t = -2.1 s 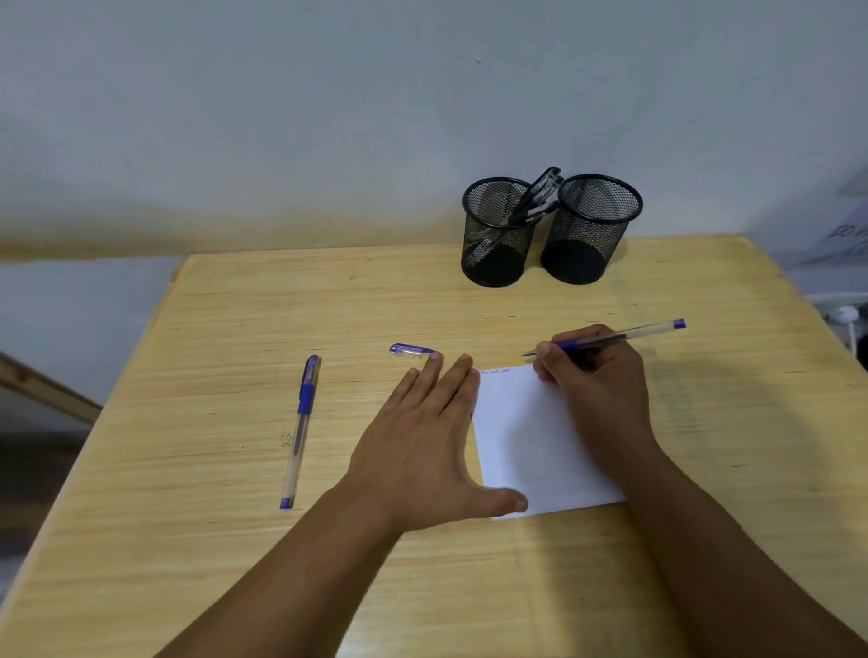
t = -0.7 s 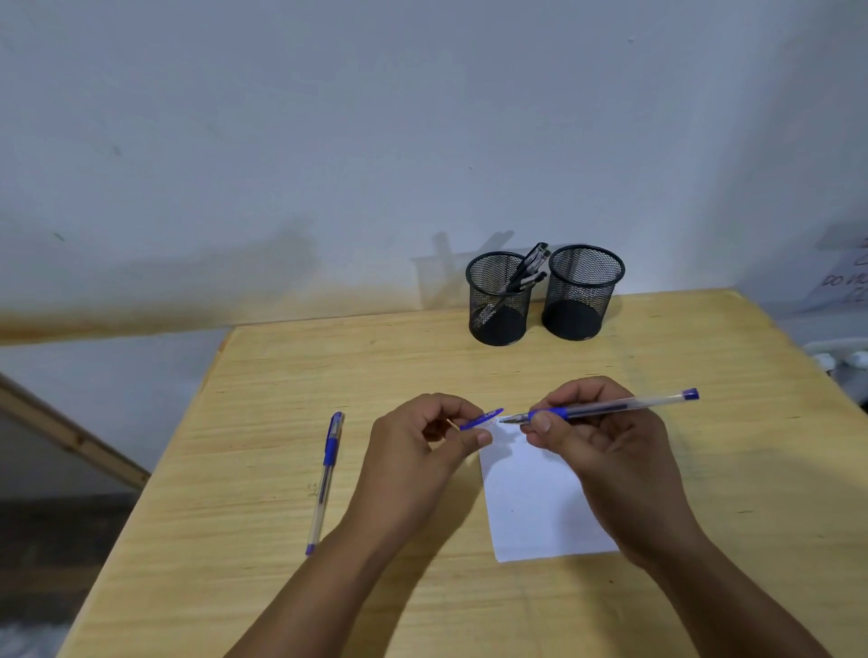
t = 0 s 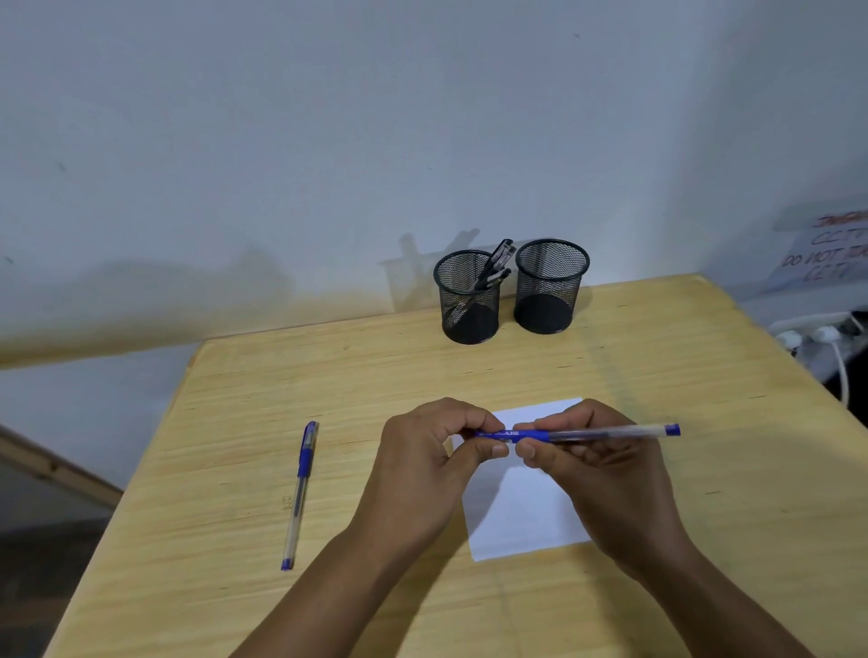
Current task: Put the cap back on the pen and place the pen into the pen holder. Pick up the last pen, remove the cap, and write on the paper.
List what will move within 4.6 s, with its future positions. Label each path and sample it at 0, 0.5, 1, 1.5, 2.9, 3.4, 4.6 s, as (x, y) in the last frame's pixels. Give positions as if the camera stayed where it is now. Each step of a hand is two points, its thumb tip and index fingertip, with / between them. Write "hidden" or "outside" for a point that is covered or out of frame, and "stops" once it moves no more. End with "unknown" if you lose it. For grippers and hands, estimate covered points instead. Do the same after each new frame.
clear pen with blue grip: (583, 434) (625, 307) (615, 249) (560, 280) stops
blue and clear pen cap: (499, 436) (610, 371) (652, 237) hidden (597, 256) stops
clear pen with blue grip: (298, 498) (298, 498) (298, 498) (298, 498) (344, 492) (508, 462) (530, 453)
blue and clear pen cap: (309, 436) (309, 436) (309, 436) (309, 436) (290, 476) (461, 460) (407, 424)
left hand: (498, 442)/(504, 437) (563, 384)/(552, 346) (598, 297)/(531, 285) (579, 302)/(540, 280) (302, 488)/(301, 480) (475, 471)/(471, 459) (403, 425)/(410, 417)
right hand: (520, 446)/(530, 437) (617, 339)/(616, 331) (628, 237)/(626, 244) (594, 246)/(613, 214) (365, 502)/(340, 486) (489, 465)/(488, 469) (525, 452)/(503, 444)

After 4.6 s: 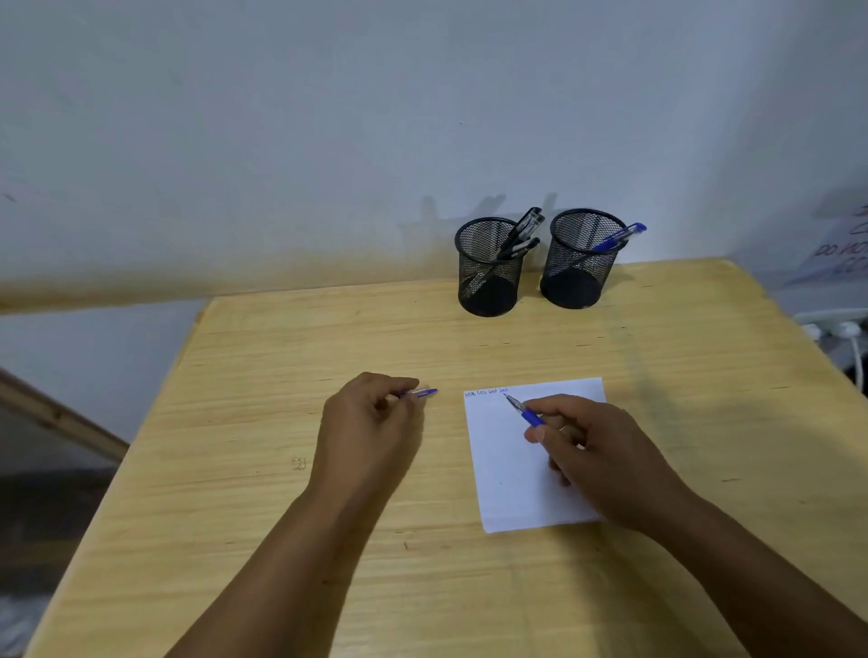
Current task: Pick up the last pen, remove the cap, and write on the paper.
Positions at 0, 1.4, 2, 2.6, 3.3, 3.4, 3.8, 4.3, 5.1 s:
clear pen with blue grip: (547, 430) (586, 404) (580, 362) (577, 364) (575, 365) (578, 364) (577, 364) (581, 363) (589, 360)
blue and clear pen cap: (422, 393) (407, 383) stops
left hand: (417, 394)/(426, 386) (523, 477)/(483, 383) (527, 481)/(482, 384) stops
right hand: (542, 429)/(520, 419) (543, 391)/(542, 360) (526, 370)/(529, 367) (526, 375)/(529, 377) (523, 376)/(529, 378) (525, 376)/(531, 377) (525, 376)/(531, 375) (527, 376)/(533, 376) (532, 371)/(539, 371)

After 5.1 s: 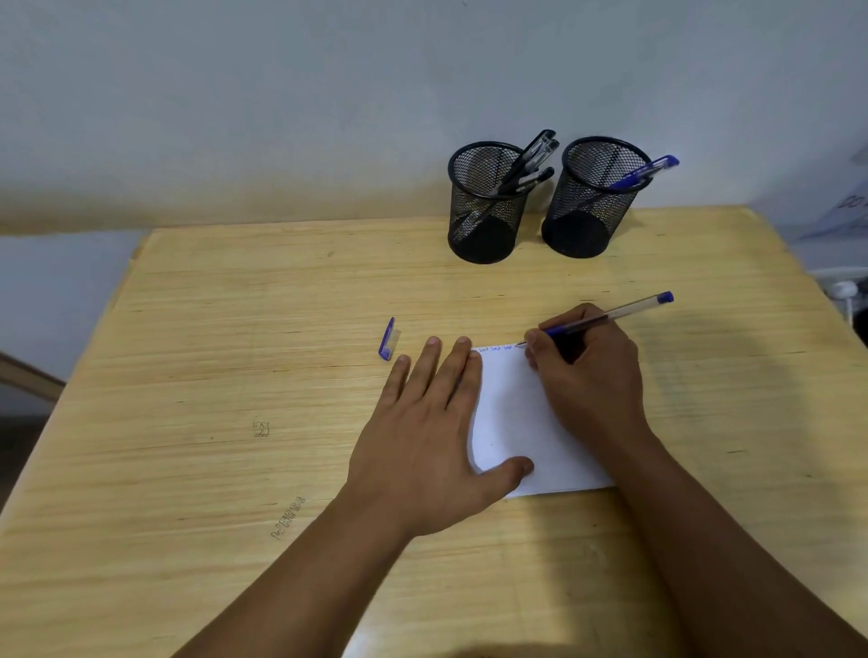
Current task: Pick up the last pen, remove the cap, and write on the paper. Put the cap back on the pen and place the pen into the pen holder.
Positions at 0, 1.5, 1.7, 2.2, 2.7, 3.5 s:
clear pen with blue grip: (597, 319) (631, 355) (619, 360) (629, 369) (727, 229) (627, 184)
blue and clear pen cap: (388, 339) (465, 359) (500, 369) (524, 374) (641, 302) (674, 160)
left hand: (525, 454)/(474, 342) (456, 371)/(463, 367) (488, 378)/(497, 373) (517, 381)/(534, 381) (618, 324)/(608, 293) (629, 212)/(570, 176)
right hand: (532, 329)/(539, 329) (540, 361)/(552, 358) (534, 373)/(546, 364) (541, 384)/(558, 373) (658, 276)/(658, 252) (643, 166)/(654, 149)

